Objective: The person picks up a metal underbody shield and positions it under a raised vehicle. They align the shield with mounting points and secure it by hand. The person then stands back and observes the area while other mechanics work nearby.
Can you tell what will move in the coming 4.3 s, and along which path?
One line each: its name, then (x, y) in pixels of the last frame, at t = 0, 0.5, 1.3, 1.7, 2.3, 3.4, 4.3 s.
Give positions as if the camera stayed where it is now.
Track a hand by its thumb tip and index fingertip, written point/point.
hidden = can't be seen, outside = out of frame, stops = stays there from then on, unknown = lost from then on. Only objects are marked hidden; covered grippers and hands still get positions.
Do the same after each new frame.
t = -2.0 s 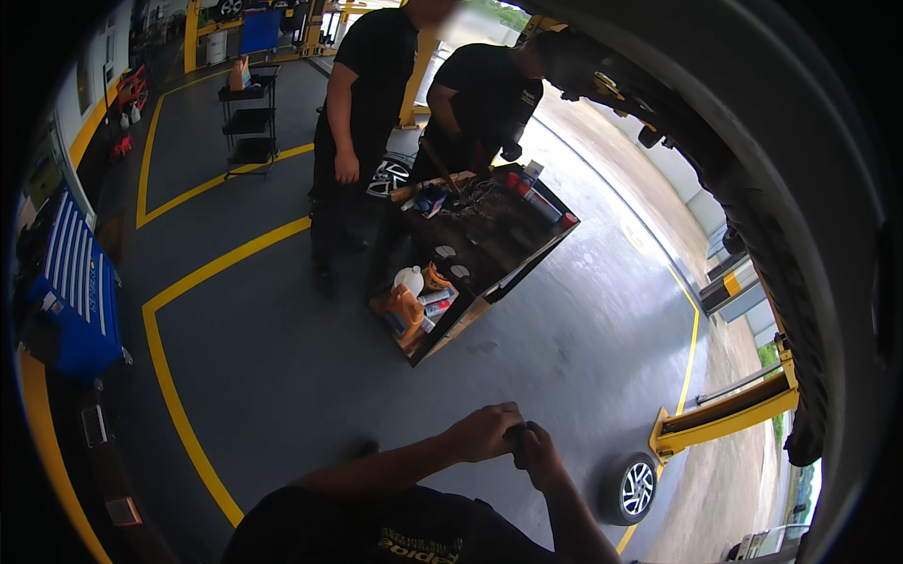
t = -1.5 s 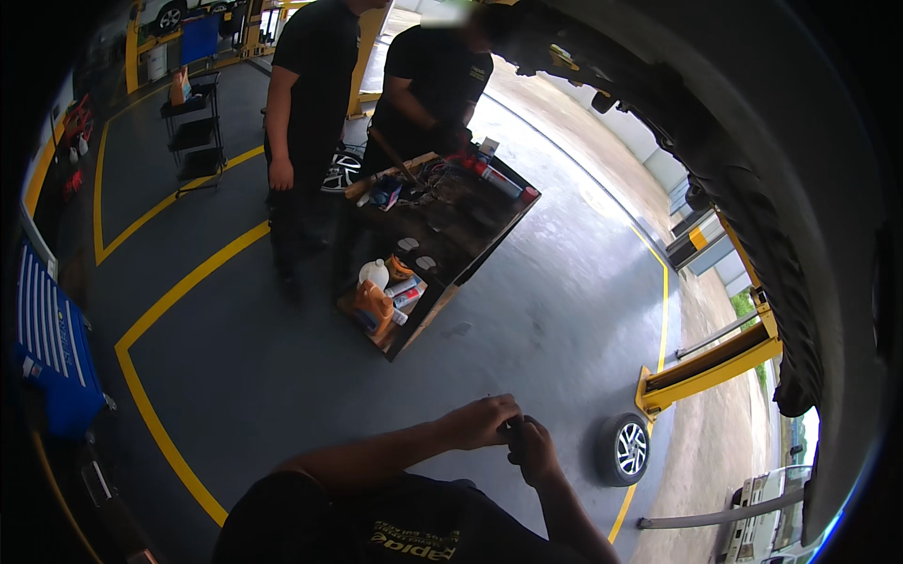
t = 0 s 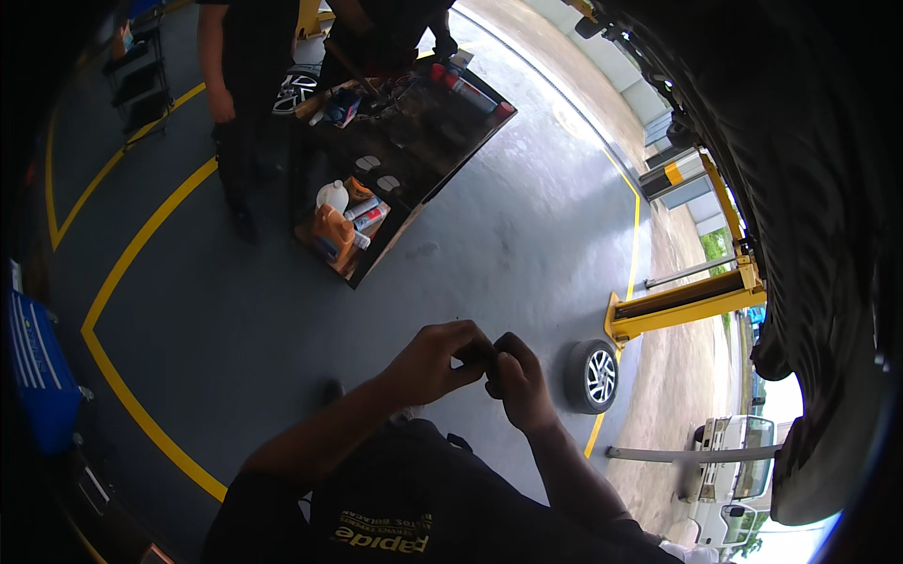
small black fastener clip: (492, 354) (494, 331) hidden hidden hidden hidden hidden
left hand: (484, 366)/(483, 355) (487, 327)/(486, 325) (796, 300)/(802, 298) (821, 245)/(818, 231) (823, 237)/(821, 227) (815, 189)/(816, 180) (787, 182)/(784, 156)
right hand: (501, 354)/(493, 364) (500, 337)/(500, 328) (779, 330)/(784, 323) (807, 271)/(825, 281) (827, 282)/(831, 269) (833, 273)/(830, 258) (821, 232)/(805, 222)

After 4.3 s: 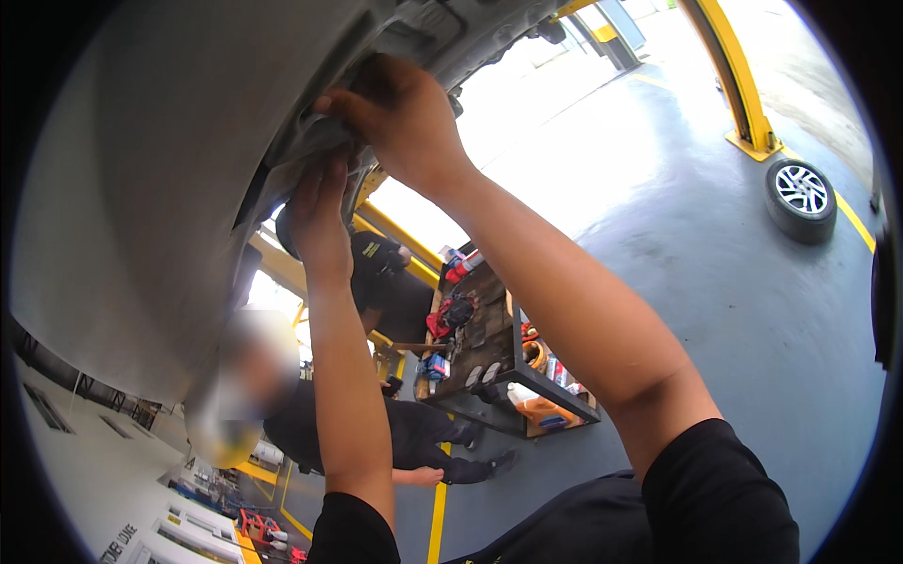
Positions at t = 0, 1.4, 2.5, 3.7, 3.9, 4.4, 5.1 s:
left hand: (338, 165)/(336, 149) (410, 157)/(425, 146) (313, 155)/(315, 156) (447, 225)/(463, 225) (543, 315)/(554, 325) (558, 457)/(585, 433) outside
right hand: (335, 111)/(364, 104) (459, 126)/(484, 137) unknown

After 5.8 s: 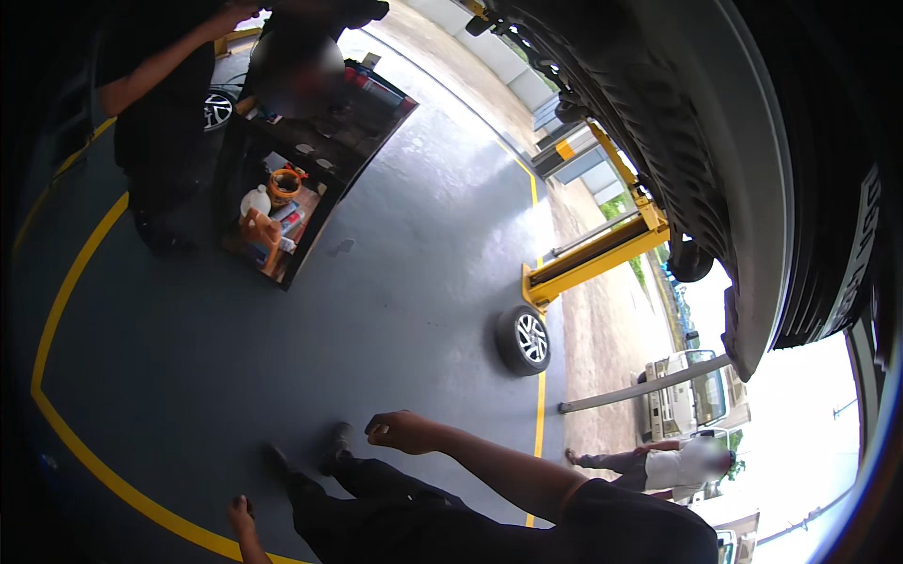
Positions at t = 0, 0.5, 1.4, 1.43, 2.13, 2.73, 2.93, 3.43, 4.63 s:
left hand: (240, 498)/(245, 502) (265, 508)/(266, 511) (232, 509)/(237, 510) (231, 510)/(235, 511) (192, 457)/(195, 462) (310, 419)/(301, 416) (385, 412)/(373, 411) (308, 489)/(292, 483) outside
right hand: (371, 438)/(370, 432) (419, 399)/(415, 394) (616, 139)/(643, 128) (621, 134)/(648, 122) (447, 336)/(449, 342) (469, 465)/(467, 467) (475, 457)/(473, 459) (425, 498)/(423, 501) (378, 445)/(378, 442)

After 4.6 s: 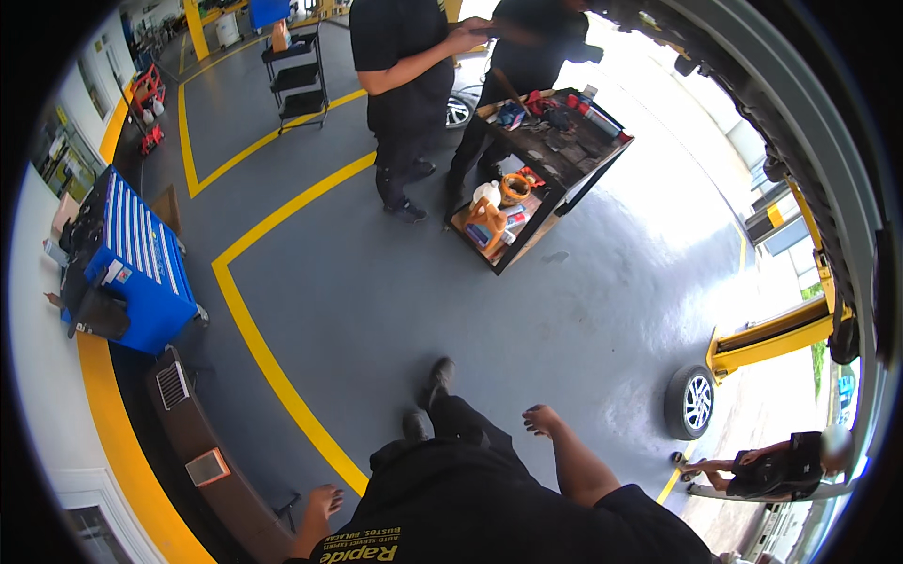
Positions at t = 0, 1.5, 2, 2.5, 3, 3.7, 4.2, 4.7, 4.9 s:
left hand: (332, 485)/(336, 485) (250, 252)/(252, 257) (294, 243)/(295, 247) (301, 251)/(301, 255) (310, 262)/(308, 265) (324, 262)/(323, 264) (325, 239)/(324, 241) (307, 228)/(306, 232) (301, 223)/(299, 228)
right hand: (521, 414)/(522, 415) (420, 331)/(423, 338) (406, 368)/(406, 375) (437, 371)/(436, 376) (439, 388)/(437, 392) (443, 397)/(443, 401) (423, 392)/(423, 397) (401, 351)/(401, 358) (389, 349)/(390, 357)

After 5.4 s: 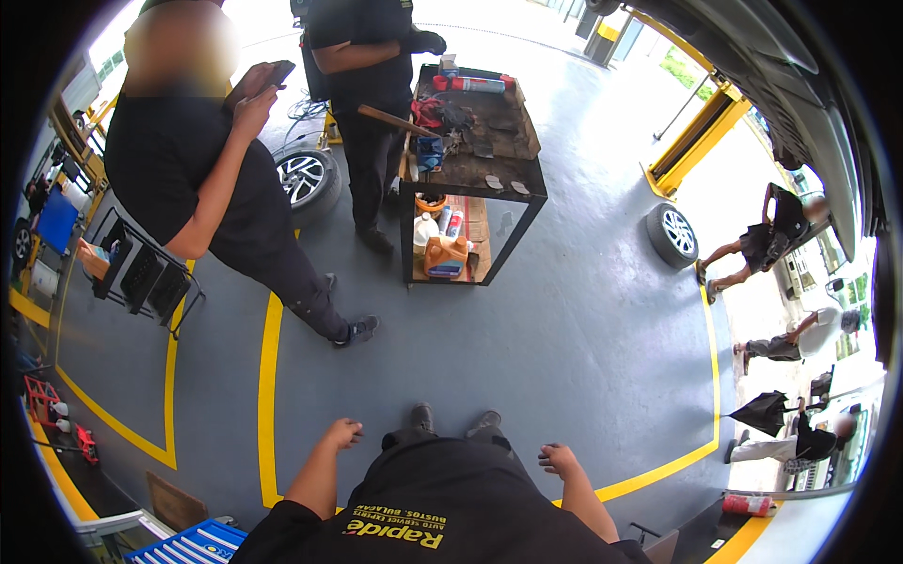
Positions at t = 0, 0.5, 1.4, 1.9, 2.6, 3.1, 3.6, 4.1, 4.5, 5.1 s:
left hand: (359, 424)/(358, 425) (348, 426)/(347, 427) (347, 426)/(347, 427) (350, 425)/(350, 426) (351, 426)/(351, 427) (351, 426)/(351, 428) (349, 425)/(348, 425) (348, 422)/(347, 423) (359, 411)/(359, 414) (401, 397)/(400, 401)
right hand: (542, 448)/(542, 449) (538, 452)/(538, 452) (535, 441)/(535, 443) (535, 441)/(536, 443) (535, 442)/(535, 443) (533, 445)/(534, 446) (531, 447)/(531, 449) (534, 443)/(533, 444) (542, 432)/(541, 435) (578, 362)/(577, 365)

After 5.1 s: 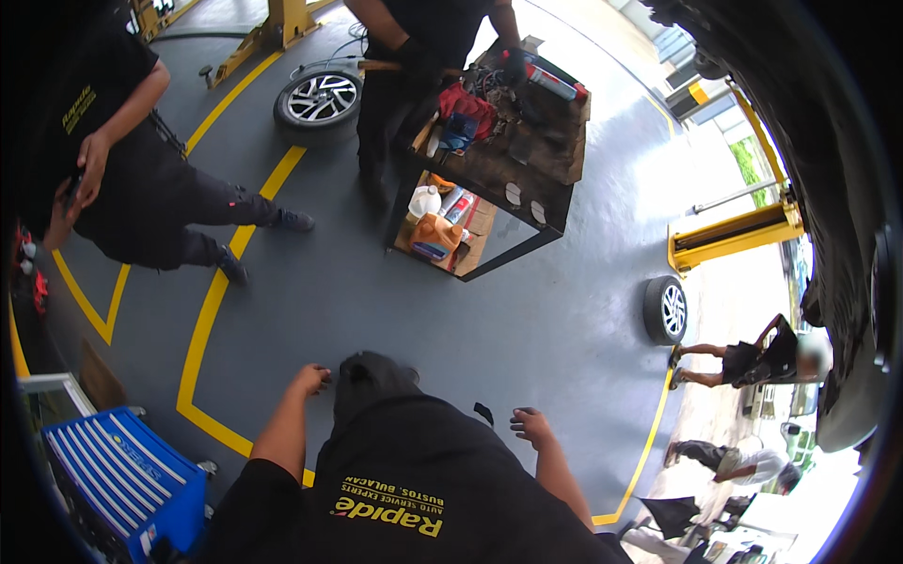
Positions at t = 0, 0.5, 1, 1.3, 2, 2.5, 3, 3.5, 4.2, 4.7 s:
left hand: (328, 371)/(327, 372) (331, 341)/(330, 345) (316, 256)/(315, 261) (309, 259)/(308, 265) (306, 259)/(306, 264) (314, 263)/(312, 269) stops
right hand: (515, 412)/(514, 412) (514, 405)/(513, 407) (501, 341)/(501, 345) (485, 373)/(485, 379) (485, 341)/(484, 348) (483, 359)/(482, 366) (486, 357)/(485, 364) (486, 356)/(485, 362) (484, 356)/(483, 363) (481, 361)/(481, 368)

